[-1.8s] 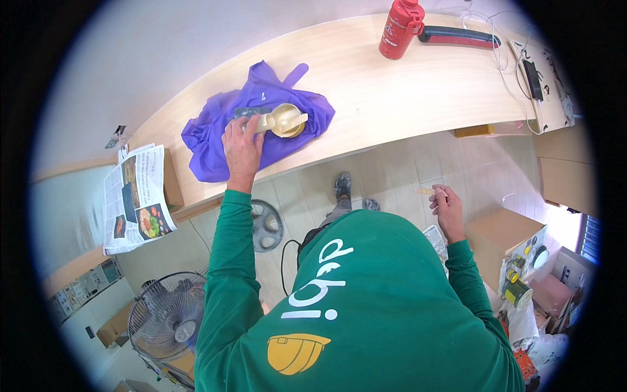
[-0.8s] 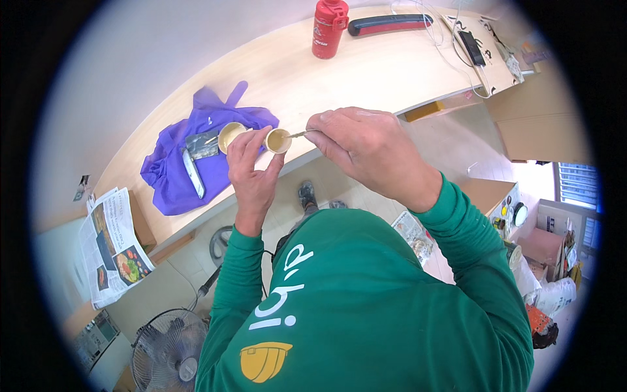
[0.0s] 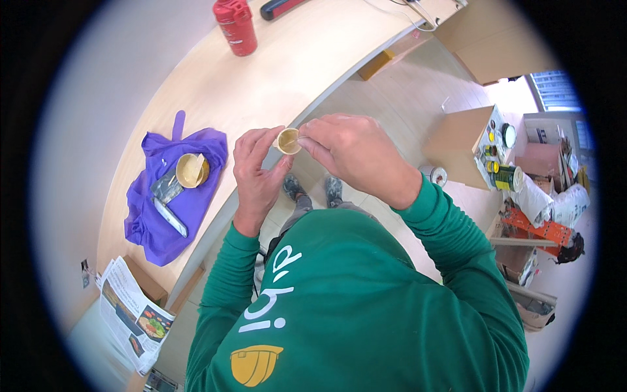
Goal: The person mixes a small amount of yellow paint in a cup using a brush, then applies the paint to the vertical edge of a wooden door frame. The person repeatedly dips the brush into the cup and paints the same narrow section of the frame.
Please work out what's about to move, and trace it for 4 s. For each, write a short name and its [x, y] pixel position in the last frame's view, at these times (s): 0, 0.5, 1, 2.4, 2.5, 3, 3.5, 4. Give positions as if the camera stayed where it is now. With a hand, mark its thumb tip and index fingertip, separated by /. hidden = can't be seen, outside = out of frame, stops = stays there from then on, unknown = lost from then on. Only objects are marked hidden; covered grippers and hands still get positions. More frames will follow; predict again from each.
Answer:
small paper cup of yellow paint: [288, 141] [398, 173] [469, 215] [474, 212] [475, 212] [475, 213] [484, 219] [505, 237]
flat wooden stirring stick: [295, 140] [401, 178] [462, 205] [469, 210] [466, 208] hidden hidden hidden
left hand: [289, 158]/[283, 129] [373, 177]/[382, 153] [431, 204]/[445, 188] [438, 202]/[456, 189] [438, 202]/[456, 189] [440, 204]/[457, 192] [449, 210]/[464, 199] [480, 224]/[493, 218]
right hand: [309, 144]/[313, 138] [403, 172]/[405, 170] [465, 210]/[465, 205] [469, 215]/[469, 215] [470, 212]/[469, 212] [468, 218]/[470, 219] [478, 215]/[478, 219] [514, 238]/[508, 238]

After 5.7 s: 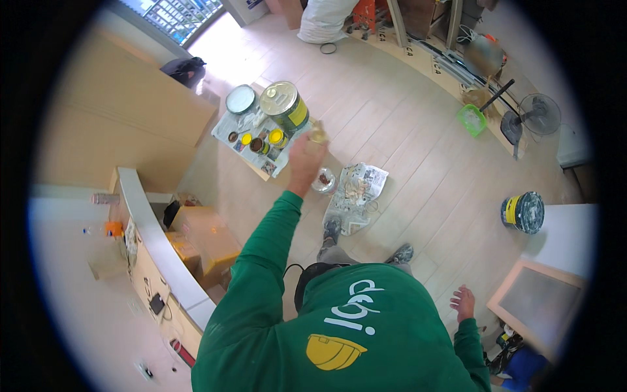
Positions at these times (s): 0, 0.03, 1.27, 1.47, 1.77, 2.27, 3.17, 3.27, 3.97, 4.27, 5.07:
small paper cup of yellow paint: [317, 133] [303, 134] [276, 96] hidden hidden hidden hidden hidden hidden hidden hidden
paint-spattered green bucket lid: [530, 213] [530, 213] [530, 213] [530, 213] [530, 213] [530, 213] [530, 213] [530, 213] [530, 213] [498, 208] [503, 205]
green bucket with yellow label: [518, 212] [518, 212] [518, 212] [518, 212] [518, 212] [518, 212] [518, 212] [518, 212] [518, 212] [490, 202] [495, 196]
left hand: [325, 146]/[314, 135] [314, 140]/[303, 131] [309, 131]/[312, 125] [372, 183]/[372, 174] [435, 227]/[436, 221] [498, 233]/[494, 225] [521, 237]/[514, 230] [519, 230]/[508, 224] [493, 215]/[483, 219] [487, 209]/[481, 214] [497, 196]/[491, 190]
right hand: [462, 290]/[457, 292] [455, 295]/[450, 296] [413, 319]/[411, 322] [437, 298]/[432, 302] [453, 269]/[452, 270] [509, 247]/[501, 252] [534, 182]/[530, 184] [535, 183]/[531, 186] [523, 186]/[520, 181] [508, 183]/[506, 182] [505, 186]/[500, 182]

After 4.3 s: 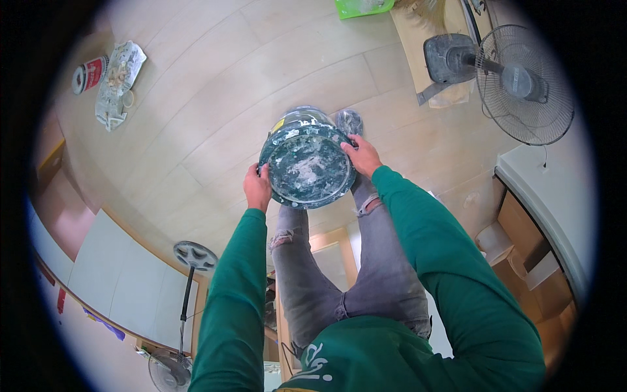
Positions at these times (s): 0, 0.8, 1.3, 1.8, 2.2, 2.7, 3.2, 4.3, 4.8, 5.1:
paint-spattered green bucket lid: [308, 167] [309, 171] [288, 170] [290, 173] [318, 210] [294, 241] [303, 246] [298, 184] [303, 199] [303, 199]
green bucket with yellow label: [306, 147] [308, 147] [307, 143] [312, 144] [303, 160] stops
white packet of paintbrushes: hidden hidden hidden hidden hidden hidden hidden [395, 131] [317, 190] [267, 269]
left hand: [266, 163]/[258, 164] [297, 153]/[293, 136] [294, 152]/[292, 135] [295, 167]/[294, 151] [299, 214]/[295, 199] [279, 273]/[272, 267] [312, 270]/[305, 266] [332, 156]/[319, 166] [288, 200]/[285, 187] [236, 297]/[225, 274]
right hand: [340, 144]/[348, 137] [323, 147]/[327, 132] [301, 143]/[301, 134] [301, 156]/[299, 150] [309, 207]/[306, 201] [295, 287]/[288, 281] [313, 177]/[304, 161] [429, 119]/[413, 114] [369, 167]/[354, 165] [322, 204]/[299, 211]

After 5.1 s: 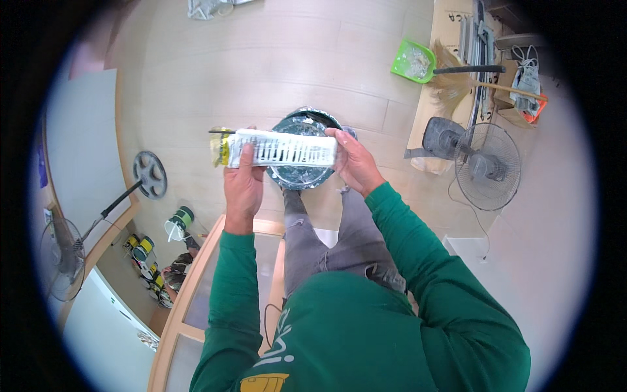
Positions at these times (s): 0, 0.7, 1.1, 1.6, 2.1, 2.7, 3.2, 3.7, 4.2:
white packet of paintbrushes: [279, 149] [142, 212] [156, 195] [170, 186] [181, 191] [181, 195] [182, 190] [184, 189] [197, 178]
thin black paintbrush: hidden hidden hidden [222, 171] [228, 168] [250, 120] [317, 130] [335, 174] [342, 235]
left hand: [245, 147]/[249, 129] [103, 245]/[100, 210] [120, 227]/[117, 199] [134, 213]/[135, 186] [154, 215]/[153, 190] [161, 216]/[162, 193] [167, 211]/[167, 190] [167, 209]/[167, 187] [174, 198]/[177, 176]
right hand: [344, 132]/[325, 132] [239, 122]/[205, 152] [250, 145]/[220, 157] [247, 159]/[236, 164] [286, 128]/[267, 138] [356, 55]/[322, 62] [359, 67]/[334, 70] [336, 98]/[308, 82] [255, 179]/[250, 170]

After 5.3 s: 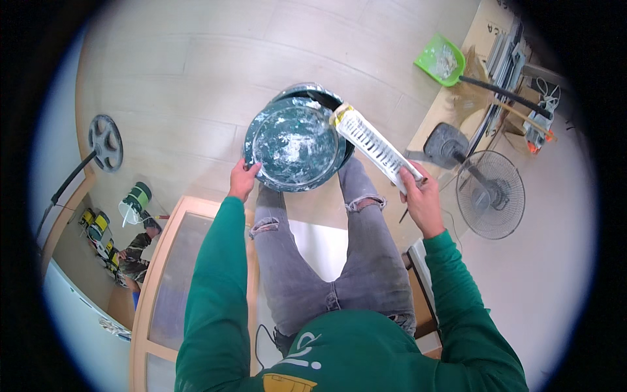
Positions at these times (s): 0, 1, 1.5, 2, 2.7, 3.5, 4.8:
paint-spattered green bucket lid: [294, 145] [245, 187] [303, 141] [296, 137] [336, 140] hidden hidden
thin black paintbrush: [407, 211] [346, 125] hidden hidden [414, 118] hidden hidden
left hand: [260, 165]/[251, 160] [220, 228]/[221, 219] [274, 170]/[264, 166] [269, 166]/[257, 166] [260, 161]/[240, 141] unknown
right hand: [402, 170]/[398, 164] [299, 138]/[300, 131] [344, 140]/[356, 137] [336, 137]/[351, 134] [406, 159]/[388, 174] unknown

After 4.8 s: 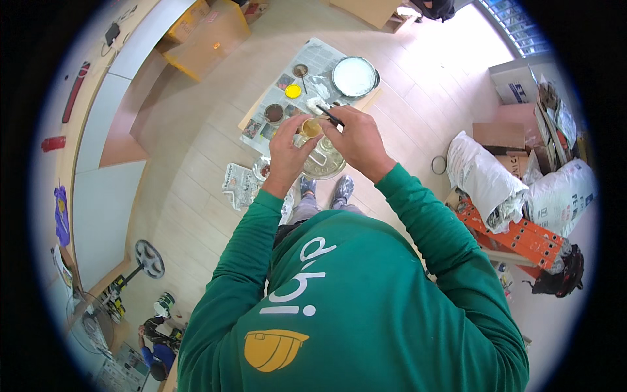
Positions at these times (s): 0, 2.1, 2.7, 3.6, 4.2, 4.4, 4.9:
small paper cup of yellow paint: [311, 129] [388, 145] [412, 160] [411, 152] [448, 187] [476, 201] [505, 231]
thin black paintbrush: [331, 117] [428, 162] [432, 161] [408, 142] [440, 186] [466, 200] [495, 230]
left hand: [319, 137]/[309, 116] [377, 151]/[376, 126] [396, 160]/[395, 130] [311, 102]/[334, 106] [357, 126]/[347, 95] [387, 127]/[378, 101] [495, 167]/[499, 144]
right hand: [324, 125]/[326, 116] [403, 156]/[407, 143] [422, 159]/[423, 148] [392, 155]/[405, 142] [430, 183]/[438, 180] [460, 195]/[463, 195] [493, 224]/[493, 227]

